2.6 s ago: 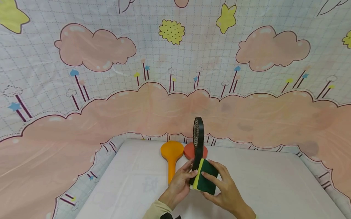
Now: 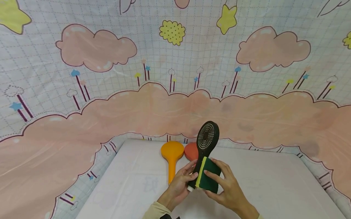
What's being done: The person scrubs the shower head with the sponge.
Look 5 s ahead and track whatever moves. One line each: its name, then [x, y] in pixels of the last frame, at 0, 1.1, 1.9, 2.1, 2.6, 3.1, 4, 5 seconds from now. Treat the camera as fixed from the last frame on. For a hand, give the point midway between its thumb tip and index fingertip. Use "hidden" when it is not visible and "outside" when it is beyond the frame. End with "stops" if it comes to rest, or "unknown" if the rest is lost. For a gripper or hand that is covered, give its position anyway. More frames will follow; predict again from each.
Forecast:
green and yellow sponge: [208, 175] [204, 180] [209, 173] [208, 174] [205, 179] [206, 178] [210, 173] [222, 165]
left hand: [195, 165] [192, 164] [193, 167] [193, 165] [193, 165] [193, 165] [192, 169] [190, 171]
right hand: [199, 181] [195, 186] [200, 178] [199, 180] [196, 186] [197, 184] [201, 179] [213, 169]

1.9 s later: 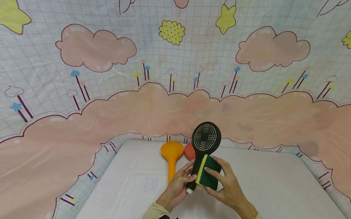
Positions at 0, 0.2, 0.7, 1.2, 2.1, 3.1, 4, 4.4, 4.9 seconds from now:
black shower head: [202, 152] [202, 151] [199, 150] [199, 151] [203, 153] [201, 156] [203, 161] stops
green and yellow sponge: [209, 172] [208, 174] [205, 178] [206, 178] [210, 173] [221, 164] [231, 159] [229, 162] [225, 164]
left hand: [193, 167] [193, 165] [193, 164] [193, 164] [192, 169] [190, 171] [189, 176] stops
right hand: [200, 178] [199, 179] [196, 185] [197, 184] [201, 179] [213, 169] [223, 164] [220, 167] [216, 169]

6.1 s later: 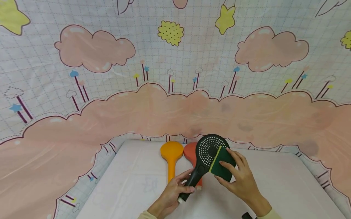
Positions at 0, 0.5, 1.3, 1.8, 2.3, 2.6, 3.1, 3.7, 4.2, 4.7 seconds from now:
green and yellow sponge: [223, 164] [227, 159] [221, 164] [224, 160] [226, 156] [223, 159] [224, 158] [227, 153] [222, 158] [222, 157]
right hand: [214, 170] [219, 165] [213, 170] [216, 166] [218, 162] [214, 165] [216, 164] [219, 159] [213, 164] [214, 162]

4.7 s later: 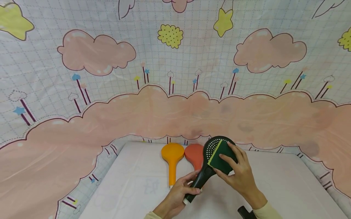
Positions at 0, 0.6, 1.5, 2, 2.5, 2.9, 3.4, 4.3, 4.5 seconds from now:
green and yellow sponge: [223, 158] [225, 154] [220, 156] [223, 152] [219, 155] [217, 156] [222, 150] [212, 161] [212, 161]
right hand: [214, 163] [217, 158] [211, 161] [214, 156] [211, 160] [209, 161] [213, 154] [204, 167] [204, 167]

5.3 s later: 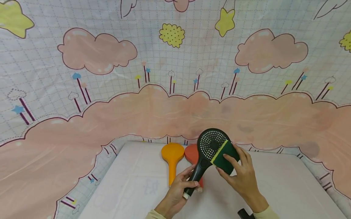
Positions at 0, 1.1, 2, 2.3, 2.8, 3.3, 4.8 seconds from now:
green and yellow sponge: [225, 158] [215, 163] [209, 169] [207, 172] [203, 177] [200, 181] [205, 180]
left hand: [194, 172] [192, 171] [192, 167] stops
right hand: [218, 163] [206, 169] [200, 176] [197, 179] [194, 185] [192, 189] [196, 188]

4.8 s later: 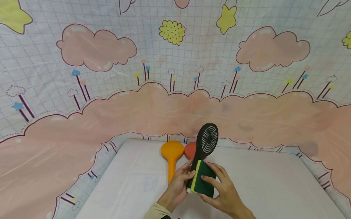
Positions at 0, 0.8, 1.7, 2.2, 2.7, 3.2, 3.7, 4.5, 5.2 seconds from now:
black shower head: [202, 154] [201, 155] [198, 153] [200, 155] [201, 158] [201, 160] [202, 160] [206, 160] [215, 158]
green and yellow sponge: [204, 178] [209, 172] [201, 183] [202, 179] [207, 174] [214, 168] [220, 164] [226, 166] [242, 174]
left hand: [192, 163] [193, 165] [190, 160] [191, 164] [193, 168] [191, 169] [191, 169] [197, 170] [208, 167]
right hand: [196, 187] [200, 179] [192, 192] [193, 188] [199, 182] [206, 175] [212, 170] [218, 172] [231, 179]

